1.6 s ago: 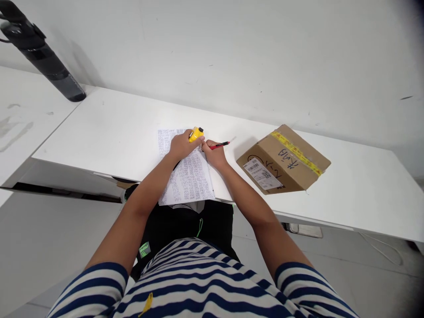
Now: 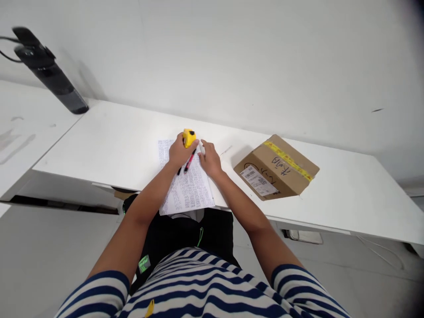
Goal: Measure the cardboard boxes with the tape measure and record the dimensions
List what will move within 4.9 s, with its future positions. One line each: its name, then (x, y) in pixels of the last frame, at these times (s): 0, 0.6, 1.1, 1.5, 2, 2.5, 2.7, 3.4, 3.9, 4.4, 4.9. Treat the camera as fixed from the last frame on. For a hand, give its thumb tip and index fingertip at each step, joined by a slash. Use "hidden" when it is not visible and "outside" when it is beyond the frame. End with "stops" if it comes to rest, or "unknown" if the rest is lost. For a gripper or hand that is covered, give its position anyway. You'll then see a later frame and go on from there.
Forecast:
yellow tape measure: (189, 138) (237, 164) (312, 212) (418, 236) (355, 191) (352, 189) (347, 192) (374, 162) (323, 141) (330, 143) (318, 224)
left hand: (196, 141)/(187, 136) (237, 149)/(231, 149) (304, 208)/(279, 197) (279, 119)/(270, 123) (286, 148)/(266, 149) (284, 147)/(264, 146) (279, 147)/(262, 147) (290, 198)/(273, 198) (291, 175)/(268, 170) (290, 173)/(264, 178) (300, 213)/(281, 226)
right hand: (201, 153)/(200, 143) (221, 169)/(239, 152) (304, 224)/(316, 204) (409, 245)/outside (367, 206)/(377, 195) (362, 206)/(369, 194) (356, 205)/(364, 194) (376, 159)/(371, 147) (324, 138)/(328, 130) (339, 138)/(334, 130) (333, 238)/(344, 224)

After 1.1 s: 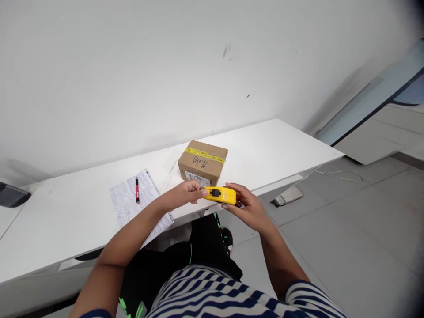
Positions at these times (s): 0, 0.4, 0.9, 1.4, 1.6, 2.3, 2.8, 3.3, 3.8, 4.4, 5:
yellow tape measure: (221, 194) (278, 175) (246, 163) (244, 162) (245, 165) (239, 142) (216, 139) (218, 140) (228, 201) (213, 220) (236, 212)
small cardboard box with yellow tape: (203, 163) (203, 163) (203, 163) (203, 163) (203, 163) (203, 163) (203, 163) (203, 163) (203, 163) (196, 170) (181, 184)
left hand: (208, 196)/(198, 195) (180, 140)/(177, 145) (197, 155)/(190, 160) (196, 155)/(187, 160) (195, 156)/(187, 161) (209, 191)/(202, 196) (206, 172)/(198, 175) (205, 171)/(196, 183) (210, 200)/(210, 216) (199, 185)/(186, 165) (199, 199)/(196, 185)
right hand: (223, 205)/(224, 186) (279, 183)/(294, 167) (252, 170)/(257, 159) (251, 171)/(255, 160) (250, 171)/(254, 161) (245, 137)/(242, 130) (221, 135)/(221, 129) (224, 133)/(222, 129) (241, 205)/(242, 191) (209, 202)/(204, 200) (240, 192)/(223, 199)

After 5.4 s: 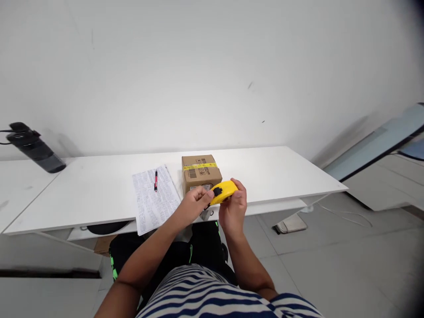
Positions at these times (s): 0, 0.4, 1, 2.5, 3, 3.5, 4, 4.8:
yellow tape measure: (223, 191) (243, 171) (225, 161) (130, 241) (160, 173) (162, 170) stops
red and black pen: (156, 180) (156, 180) (156, 180) (154, 185) (181, 175) (175, 172) stops
left hand: (211, 190)/(207, 202) (184, 173)/(179, 183) (187, 166)/(180, 176) (109, 234)/(133, 224) (165, 175)/(160, 168) (168, 172)/(164, 166) (168, 172)/(170, 171) (167, 174)/(170, 171)
right hand: (241, 189)/(233, 181) (258, 170)/(253, 165) (235, 157)/(232, 154) (162, 178)/(158, 179) (171, 174)/(172, 176) (167, 175)/(175, 180) stops

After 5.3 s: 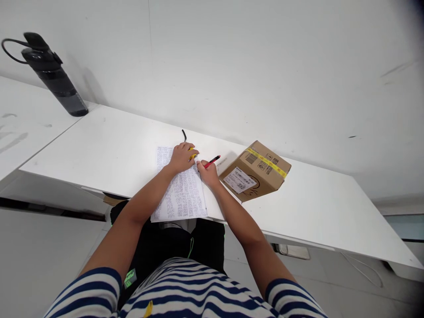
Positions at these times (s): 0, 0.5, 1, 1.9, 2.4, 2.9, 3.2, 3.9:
yellow tape measure: (191, 152) (191, 151) (188, 146) (176, 140) (222, 175) (255, 235) outside outside
red and black pen: (210, 163) (211, 163) (210, 162) (191, 154) stops
left hand: (192, 158)/(198, 155) (192, 158)/(198, 157) (189, 157)/(197, 158) (176, 142)/(179, 143) (220, 158)/(215, 153) (168, 88)/(154, 88) (191, 102)/(185, 100) (268, 149)/(247, 142)
right hand: (198, 162)/(204, 171) (198, 162)/(204, 170) (197, 162)/(205, 170) (198, 160)/(198, 148) unknown

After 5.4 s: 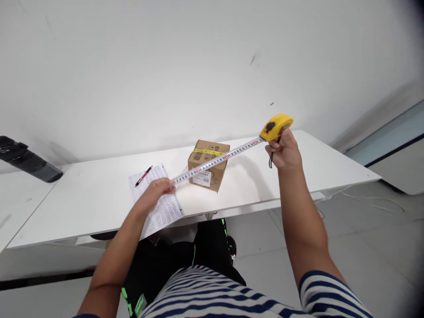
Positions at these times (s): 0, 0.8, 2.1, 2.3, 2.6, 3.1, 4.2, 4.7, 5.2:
yellow tape measure: (276, 127) (222, 133) (255, 186) (246, 218) (269, 217) (273, 219) (221, 216) (272, 162) (230, 160)
small cardboard box with yellow tape: (209, 165) (209, 165) (209, 165) (209, 165) (209, 165) (201, 187) (200, 181) stops
left hand: (176, 179)/(174, 187) (206, 175)/(210, 168) (213, 202)/(220, 198) (226, 220)/(231, 207) (229, 190)/(221, 159) (190, 212)/(187, 191) (194, 209)/(183, 219) (128, 173)/(129, 183) (186, 175)/(175, 183)
right hand: (280, 128)/(277, 132) (225, 131)/(224, 131) (263, 192)/(255, 182) (248, 226)/(242, 217) (277, 220)/(258, 209) (284, 218)/(265, 211) (215, 225)/(223, 205) (269, 170)/(280, 167) (228, 168)/(236, 166)

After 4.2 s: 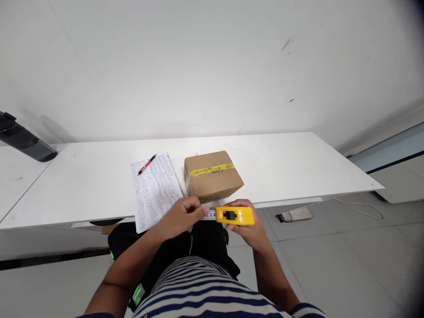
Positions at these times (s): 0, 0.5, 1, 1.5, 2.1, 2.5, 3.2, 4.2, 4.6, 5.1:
yellow tape measure: (235, 216) (299, 164) (246, 156) (248, 158) (209, 218) (222, 204) (176, 221) (104, 267) (128, 190) (152, 163)
red and black pen: (147, 164) (147, 164) (147, 164) (147, 164) (147, 164) (147, 164) (147, 164) (142, 171) (145, 170) (164, 152)
left hand: (208, 207)/(194, 215) (132, 160)/(133, 172) (197, 168)/(184, 175) (197, 164)/(185, 178) (217, 150)/(204, 161) (220, 137)/(209, 147) (159, 217)/(177, 211) (98, 260)/(106, 254) (129, 182)/(130, 183) (156, 157)/(149, 160)
right hand: (227, 224)/(235, 203) (287, 171)/(297, 168) (242, 164)/(248, 163) (245, 165)/(247, 163) (203, 224)/(219, 204) (209, 211)/(223, 189) (166, 231)/(171, 199) (156, 169)/(150, 167) (158, 169)/(155, 168) (170, 163)/(168, 153)

